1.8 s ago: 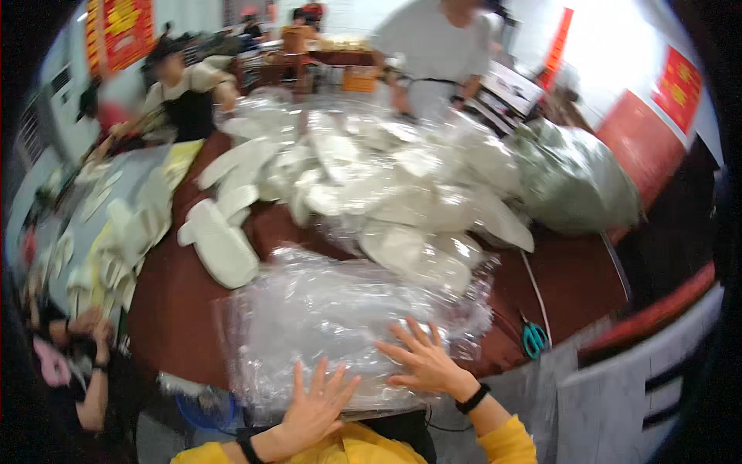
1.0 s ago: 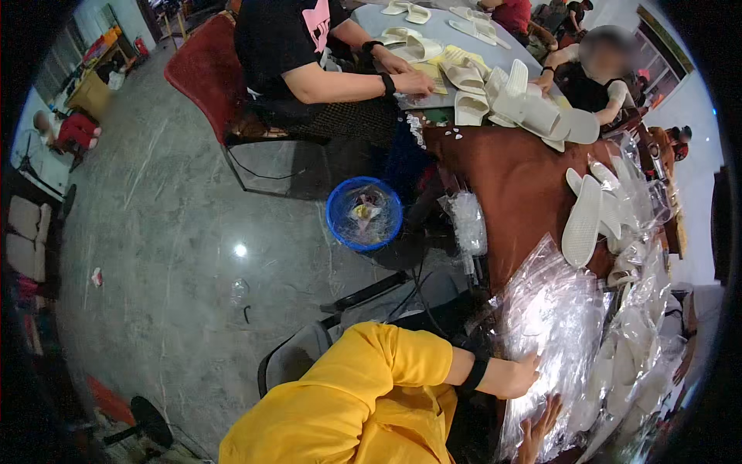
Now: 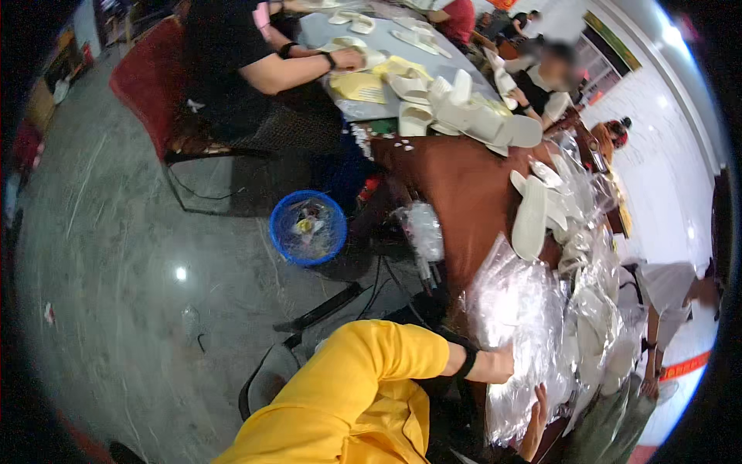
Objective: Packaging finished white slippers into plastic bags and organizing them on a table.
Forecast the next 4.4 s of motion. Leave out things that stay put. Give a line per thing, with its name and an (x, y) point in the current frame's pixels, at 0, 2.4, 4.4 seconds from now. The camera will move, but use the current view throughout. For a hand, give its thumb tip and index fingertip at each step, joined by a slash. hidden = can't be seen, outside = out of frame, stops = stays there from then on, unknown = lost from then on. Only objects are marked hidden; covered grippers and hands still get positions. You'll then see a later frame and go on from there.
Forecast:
teal scissors: (524, 462) (524, 462) (518, 442)
left hand: (493, 372)/(493, 366) (589, 303)/(588, 293) (487, 458)/(507, 453)
right hand: (544, 411)/(545, 395) (260, 463)/(244, 456) unknown

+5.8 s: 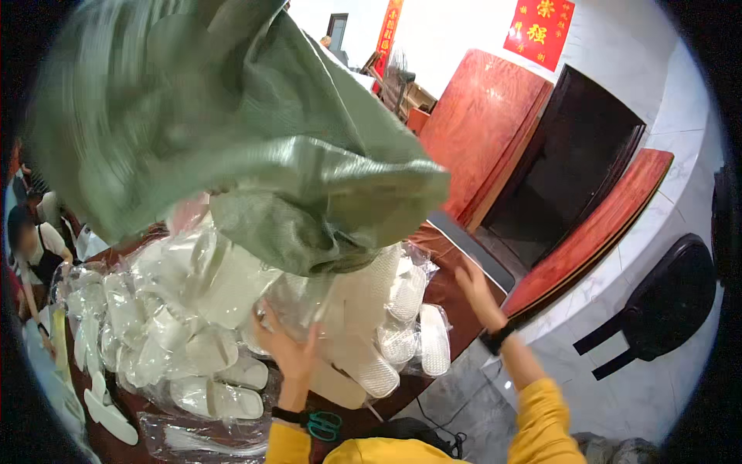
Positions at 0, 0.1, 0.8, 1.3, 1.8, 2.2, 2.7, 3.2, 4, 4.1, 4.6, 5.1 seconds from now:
bunch of bagged white slippers: hidden hidden (304, 277) (283, 292) (258, 322) (265, 326) (264, 369) (216, 368) (239, 389) (235, 389) (231, 401) (231, 401)
left hand: (317, 327)/(262, 303) (311, 329)/(275, 294) (295, 333)/(294, 307) (265, 373)/(263, 357) (219, 400)/(209, 383) (250, 459)/(226, 444) outside/(235, 447) outside/(209, 451) (232, 460)/(227, 452) (228, 459)/(225, 452) (213, 448)/(211, 441) (210, 463)/(212, 457)
right hand: (453, 278)/(461, 256) (432, 329)/(445, 315) (423, 336)/(438, 321) (398, 350)/(399, 334) (394, 258)/(394, 237) (321, 261)/(329, 236) (245, 375)/(236, 367) (260, 353)/(238, 333) (290, 359)/(286, 327) (277, 355)/(271, 321) (347, 425)/(337, 414) (366, 428)/(352, 417)

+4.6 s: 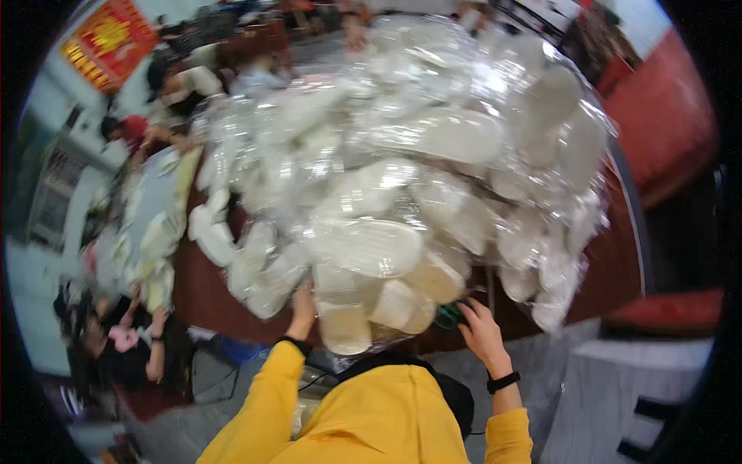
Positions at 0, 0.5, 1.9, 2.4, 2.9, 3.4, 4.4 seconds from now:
left hand: (312, 287)/(314, 281) (301, 301)/(307, 296) (121, 440)/(108, 427) (113, 348)/(115, 345) (237, 413)/(241, 400) (297, 423)/(295, 413) (259, 421)/(257, 417)
right hand: (462, 323)/(461, 308) (475, 337)/(471, 319) (539, 374)/(537, 367) (600, 459)/(608, 451) (441, 433)/(443, 422) (400, 447)/(403, 443) (407, 463)/(419, 461)

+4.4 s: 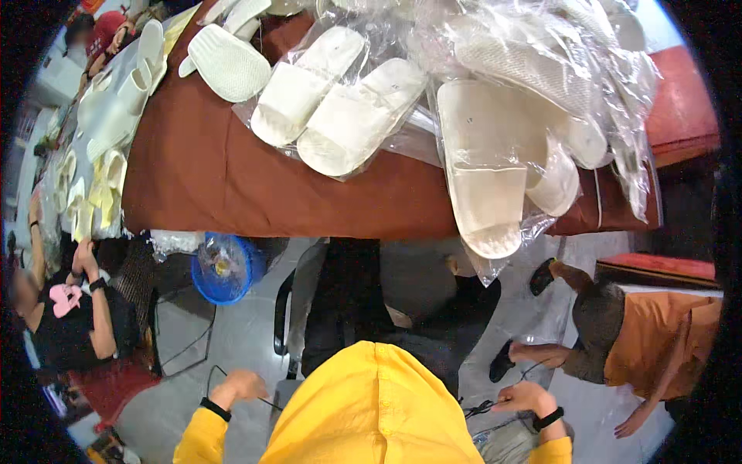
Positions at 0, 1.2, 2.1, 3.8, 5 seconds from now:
left hand: (267, 397)/(261, 391) (290, 323)/(282, 326) (292, 323)/(287, 318) (291, 280)/(283, 260) (142, 113)/(136, 88)
right hand: (496, 411)/(503, 404) (444, 342)/(453, 341) (471, 300)/(463, 306) (450, 261)/(446, 265) (558, 300)/(556, 300)

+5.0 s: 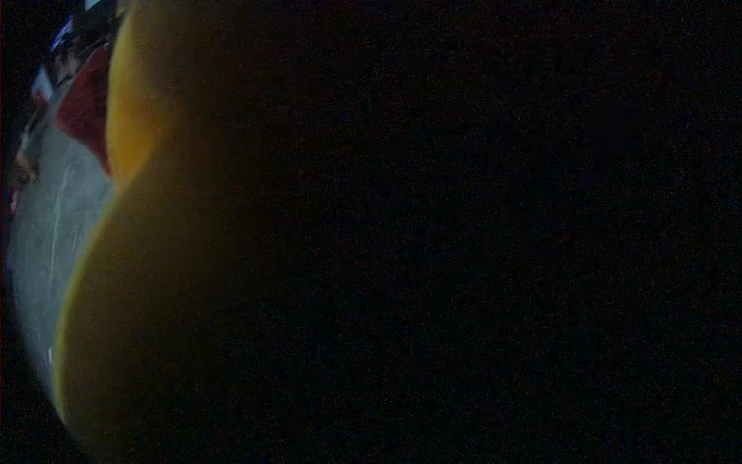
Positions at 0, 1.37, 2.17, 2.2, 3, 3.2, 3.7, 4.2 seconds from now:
clear bag of white slippers: hidden (504, 130) (471, 90) (465, 85) (472, 48) (474, 46) (469, 45) (491, 13)
left hand: (469, 145)/(469, 119) (482, 174)/(499, 141) (459, 72)/(466, 79) (460, 61)/(468, 66) (503, 3)/(511, 12) (506, 10)/(511, 22) (484, 2)/(469, 8) outside
right hand: outside (382, 442)/(382, 441) (395, 441)/(395, 439) (397, 442)/(397, 439) (394, 436)/(394, 432) (391, 440)/(392, 436) (375, 460)/(375, 457) outside/(425, 463)

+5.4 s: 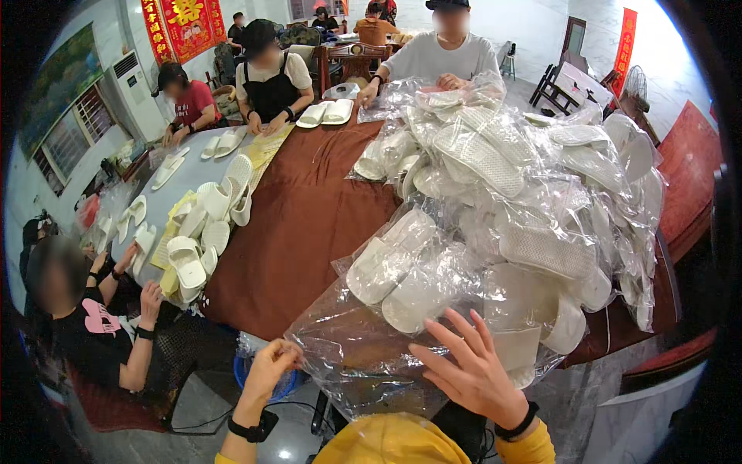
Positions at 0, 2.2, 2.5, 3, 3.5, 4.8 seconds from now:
clear bag of white slippers: (388, 336) (506, 269) (506, 269) (506, 269) (497, 279) hidden
clear bag of white slippers: (408, 273) (409, 274) (312, 210) (226, 151) (215, 136) (339, 289)
left hand: (294, 352)/(299, 352) (366, 281)/(371, 279) (254, 187)/(255, 196) (208, 84)/(208, 84) (171, 62)/(170, 60) (431, 309)/(434, 288)
right hand: (431, 377)/(419, 349) (555, 332)/(558, 321) (556, 332)/(560, 320) (557, 334)/(559, 323) (549, 327)/(561, 306) (435, 298)/(437, 282)

